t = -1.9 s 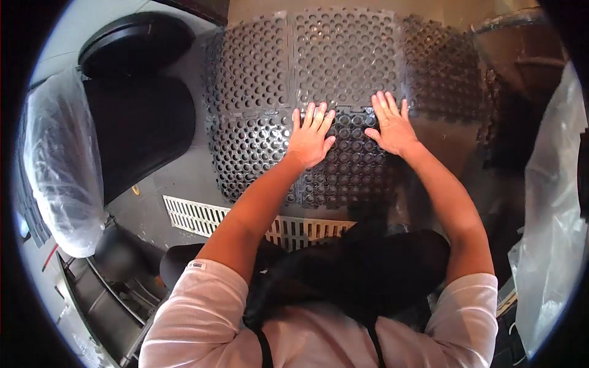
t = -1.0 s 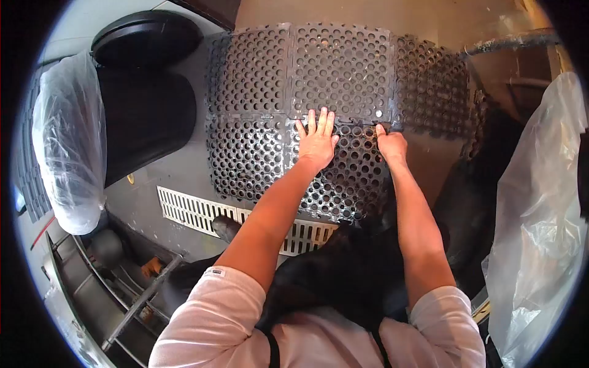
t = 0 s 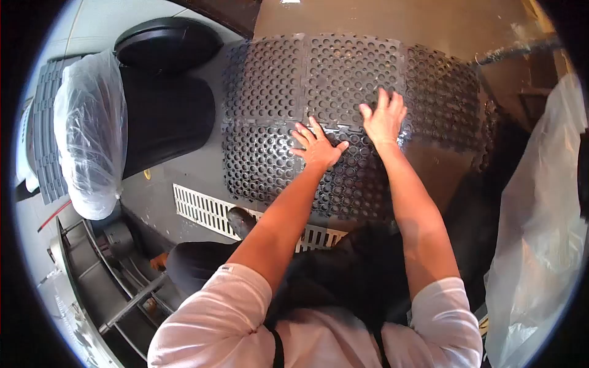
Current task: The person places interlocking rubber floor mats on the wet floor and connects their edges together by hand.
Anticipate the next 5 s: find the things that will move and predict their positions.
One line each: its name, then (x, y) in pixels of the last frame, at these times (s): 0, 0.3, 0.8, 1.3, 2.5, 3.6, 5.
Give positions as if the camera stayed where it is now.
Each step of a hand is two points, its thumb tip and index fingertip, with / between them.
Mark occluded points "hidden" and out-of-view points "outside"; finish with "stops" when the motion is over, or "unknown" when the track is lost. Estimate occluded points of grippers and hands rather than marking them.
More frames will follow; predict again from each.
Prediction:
black perforated rubber mat tile: (350, 175) (341, 164) (335, 157) (344, 167) (353, 175) (355, 170) (350, 169)
left hand: (345, 143)/(309, 120) (343, 126)/(302, 117) (349, 128)/(300, 114) (348, 127)/(301, 113) (373, 129)/(317, 113) stops
right hand: (362, 107)/(382, 90) (349, 100)/(362, 81) (351, 100)/(358, 85) (370, 122)/(408, 109) (391, 140)/(399, 152) (391, 130)/(403, 140) (393, 93)/(411, 77)

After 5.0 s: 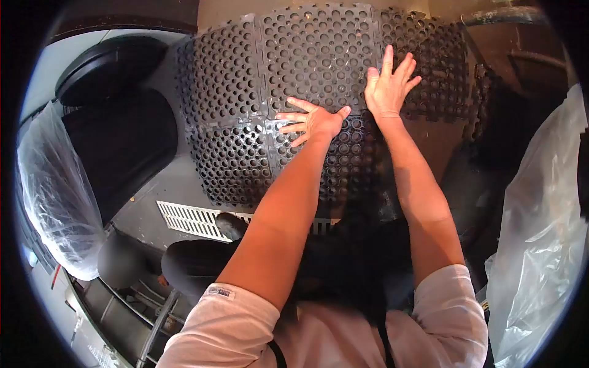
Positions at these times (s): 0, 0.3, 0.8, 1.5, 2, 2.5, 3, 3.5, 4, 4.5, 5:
black perforated rubber mat tile: hidden hidden (498, 132) (498, 132) (498, 132) (497, 128) (498, 124) (425, 163) (430, 173) stops
left hand: (349, 110)/(286, 101) (348, 110)/(285, 100) (350, 109)/(287, 98) (377, 116)/(326, 88) (377, 118)/(327, 88) (382, 117)/(327, 87) (380, 114)/(326, 86) (372, 150)/(353, 111) (378, 155)/(382, 121) (380, 154)/(376, 116) (385, 153)/(382, 117)
right hand: (369, 68)/(390, 47) (354, 79)/(368, 56) (405, 119)/(401, 121) (397, 108)/(393, 105) (396, 113)/(394, 108) (472, 143)/(493, 146) (472, 136)/(488, 144) (367, 188)/(395, 184) (373, 184)/(397, 186) (377, 184)/(396, 184) (380, 182)/(399, 182)

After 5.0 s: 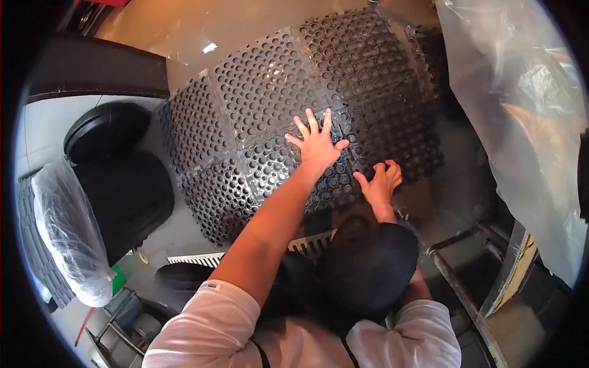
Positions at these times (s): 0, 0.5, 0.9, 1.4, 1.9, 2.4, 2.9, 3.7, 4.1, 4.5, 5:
black perforated rubber mat tile: (398, 140) (393, 142) (396, 144) (394, 141) (395, 141) (396, 143) (394, 141) (385, 147) stops
right hand: (357, 174)/(376, 167) (356, 179)/(375, 173) (357, 182)/(376, 175) (357, 177)/(374, 169) (357, 178)/(375, 170) (354, 174)/(373, 168) (370, 158)/(382, 153) (385, 58)/(402, 42) (371, 69)/(379, 50) (358, 72)/(369, 56) (443, 125)/(446, 129)

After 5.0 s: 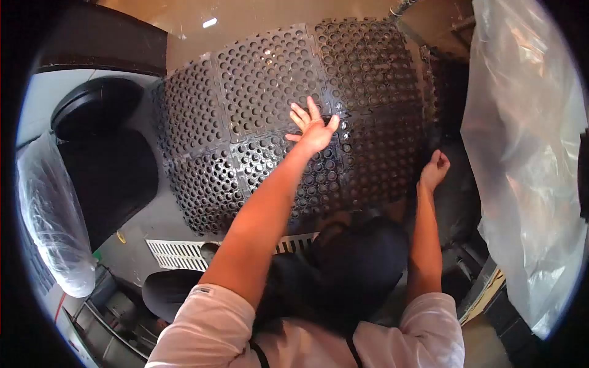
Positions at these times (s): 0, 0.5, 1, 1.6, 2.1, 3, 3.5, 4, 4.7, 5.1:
left hand: (340, 118)/(307, 97) (139, 170)/(135, 145) unknown
right hand: (438, 150)/(440, 153) (421, 247)/(422, 255) (430, 346)/(419, 346) outside outside unknown

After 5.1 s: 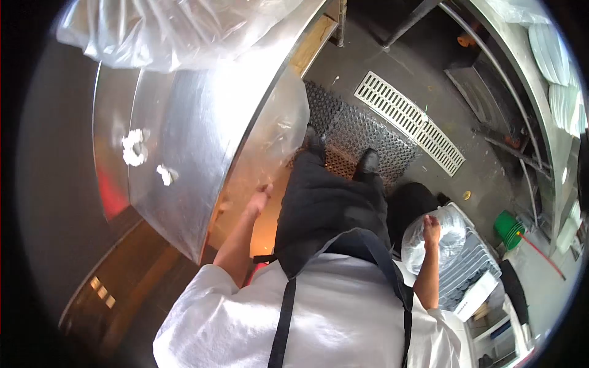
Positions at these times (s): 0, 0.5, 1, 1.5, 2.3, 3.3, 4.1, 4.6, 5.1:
left hand: (272, 184)/(270, 187) (262, 210)/(262, 214) (264, 205)/(259, 209) (253, 205)/(250, 215) (249, 196)/(247, 203) (259, 203)/(254, 213) (352, 228)/(350, 236) (426, 237)/(425, 233) (420, 210)/(412, 208)
right hand: (425, 216)/(427, 217) (440, 196)/(439, 197) (409, 221)/(410, 222) (403, 219)/(404, 220) (397, 206)/(400, 206) (411, 197)/(414, 201) (447, 88)/(449, 91) (437, 89)/(438, 87) (460, 94)/(457, 87)

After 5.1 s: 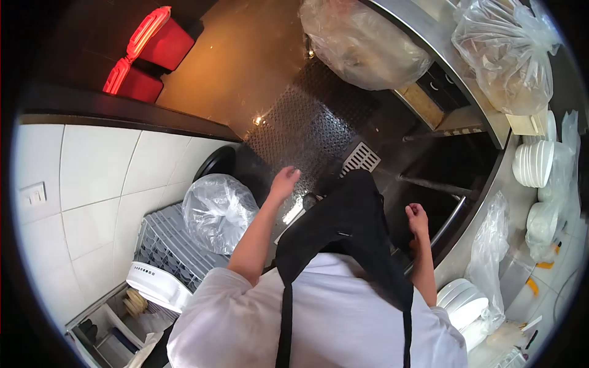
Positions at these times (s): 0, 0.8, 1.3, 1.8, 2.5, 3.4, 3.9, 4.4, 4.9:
black perforated rubber mat tile: (352, 106) (352, 106) (352, 106) (352, 106) (354, 122) (349, 117) (353, 121) (352, 119) (351, 124)
left hand: (298, 171)/(292, 168) (285, 194)/(273, 195) (316, 148)/(307, 146) (336, 124)/(330, 113) (331, 125)/(322, 114) (325, 124)/(320, 115) (326, 122)/(314, 117) (326, 122)/(307, 113) (326, 132)/(310, 115)
right hand: (406, 207)/(408, 206) (409, 182)/(409, 183) (404, 171)/(404, 174) (341, 117)/(346, 109) (354, 99)/(362, 95) (353, 99)/(360, 97) (364, 114)/(370, 112) (362, 110)/(367, 108) (365, 117)/(371, 115)

